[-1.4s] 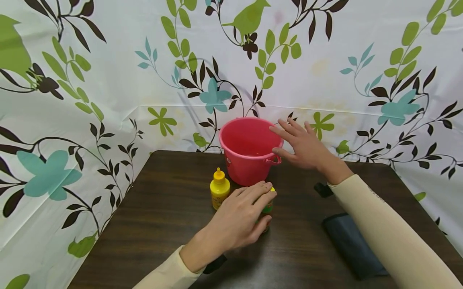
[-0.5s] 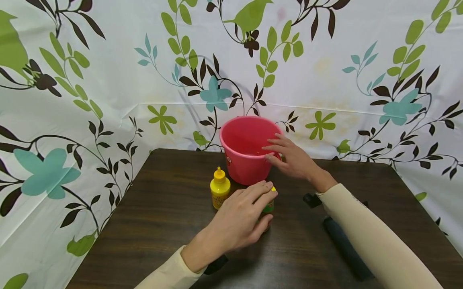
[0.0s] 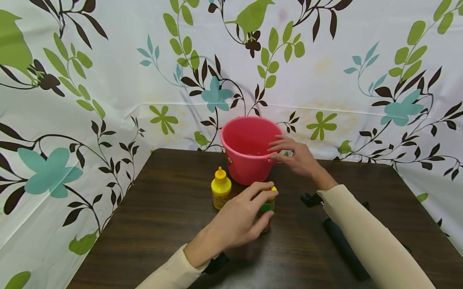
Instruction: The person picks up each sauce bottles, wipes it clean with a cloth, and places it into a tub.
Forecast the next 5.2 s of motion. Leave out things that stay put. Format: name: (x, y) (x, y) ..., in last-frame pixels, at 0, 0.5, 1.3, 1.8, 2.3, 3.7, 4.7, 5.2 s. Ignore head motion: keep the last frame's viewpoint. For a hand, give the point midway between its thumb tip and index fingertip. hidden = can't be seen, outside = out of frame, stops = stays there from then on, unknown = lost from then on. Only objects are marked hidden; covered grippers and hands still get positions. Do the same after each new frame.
green-labeled sauce bottle with yellow cap: (266, 210) (266, 213) (256, 212) (251, 200) (247, 177) (241, 105) (242, 126) (239, 141)
left hand: (269, 206) (267, 197) (256, 190) (251, 176) (246, 145) (236, 65) (240, 97) (236, 129)

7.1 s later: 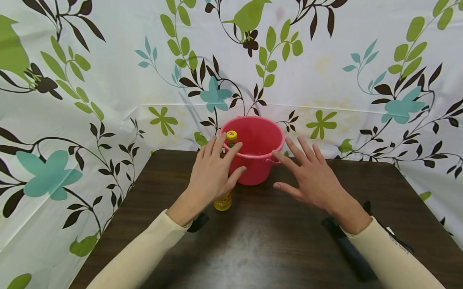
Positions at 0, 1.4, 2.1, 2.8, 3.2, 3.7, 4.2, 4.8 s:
yellow mustard squeeze bottle: (223, 200) (222, 191) (227, 196) (260, 210) stops
left hand: (234, 157) (215, 175) (219, 176) (257, 194) (258, 196) stops
right hand: (268, 170) (240, 210) (249, 204) (270, 194) (276, 191) (290, 192) (317, 213) (320, 224)

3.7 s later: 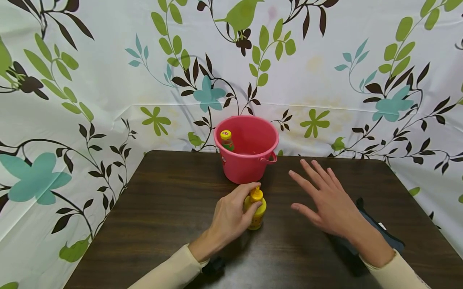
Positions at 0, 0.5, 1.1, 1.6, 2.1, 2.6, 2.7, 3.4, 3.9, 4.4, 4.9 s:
dark blue-gray cloth: (370, 230) (370, 230) (370, 230) (370, 230) (363, 229) (346, 208) (342, 206) (308, 203) (266, 211) (265, 213) (265, 216)
right hand: (284, 191) (312, 211) (315, 222) (321, 218) (328, 210) (348, 183) (350, 181) (313, 174) (258, 179) (254, 182) (254, 189)

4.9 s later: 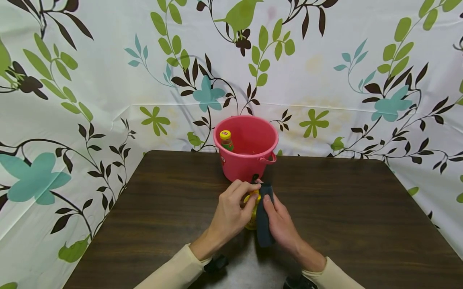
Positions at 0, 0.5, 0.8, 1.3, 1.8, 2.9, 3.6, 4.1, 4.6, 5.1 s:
dark blue-gray cloth: (264, 215) (267, 219) (268, 223) (267, 223) (269, 218) (275, 197) (279, 196) (269, 202) (267, 207) (266, 208)
right hand: (254, 189) (257, 199) (258, 205) (258, 203) (260, 192) (272, 168) (278, 163) (262, 172) (252, 184) (253, 191)

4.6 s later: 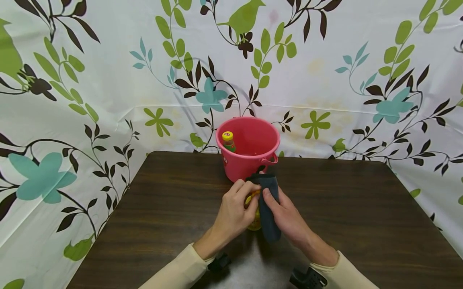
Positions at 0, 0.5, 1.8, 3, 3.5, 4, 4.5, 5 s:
dark blue-gray cloth: (269, 207) (268, 208) (271, 219) (273, 214) (278, 194) (283, 193) (273, 214) (268, 217)
right hand: (254, 184) (255, 191) (260, 205) (263, 192) (273, 176) (281, 171) (264, 187) (256, 187)

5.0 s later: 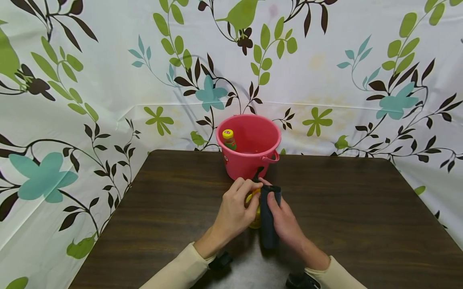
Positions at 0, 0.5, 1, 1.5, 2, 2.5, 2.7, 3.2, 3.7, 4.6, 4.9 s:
dark blue-gray cloth: (268, 216) (266, 219) (268, 220) (269, 222) (271, 221) (280, 205) (285, 198) (287, 198) (270, 207) (270, 217) (271, 217)
right hand: (257, 185) (256, 193) (258, 200) (257, 208) (258, 197) (276, 177) (285, 170) (282, 171) (255, 185) (260, 203) (261, 210)

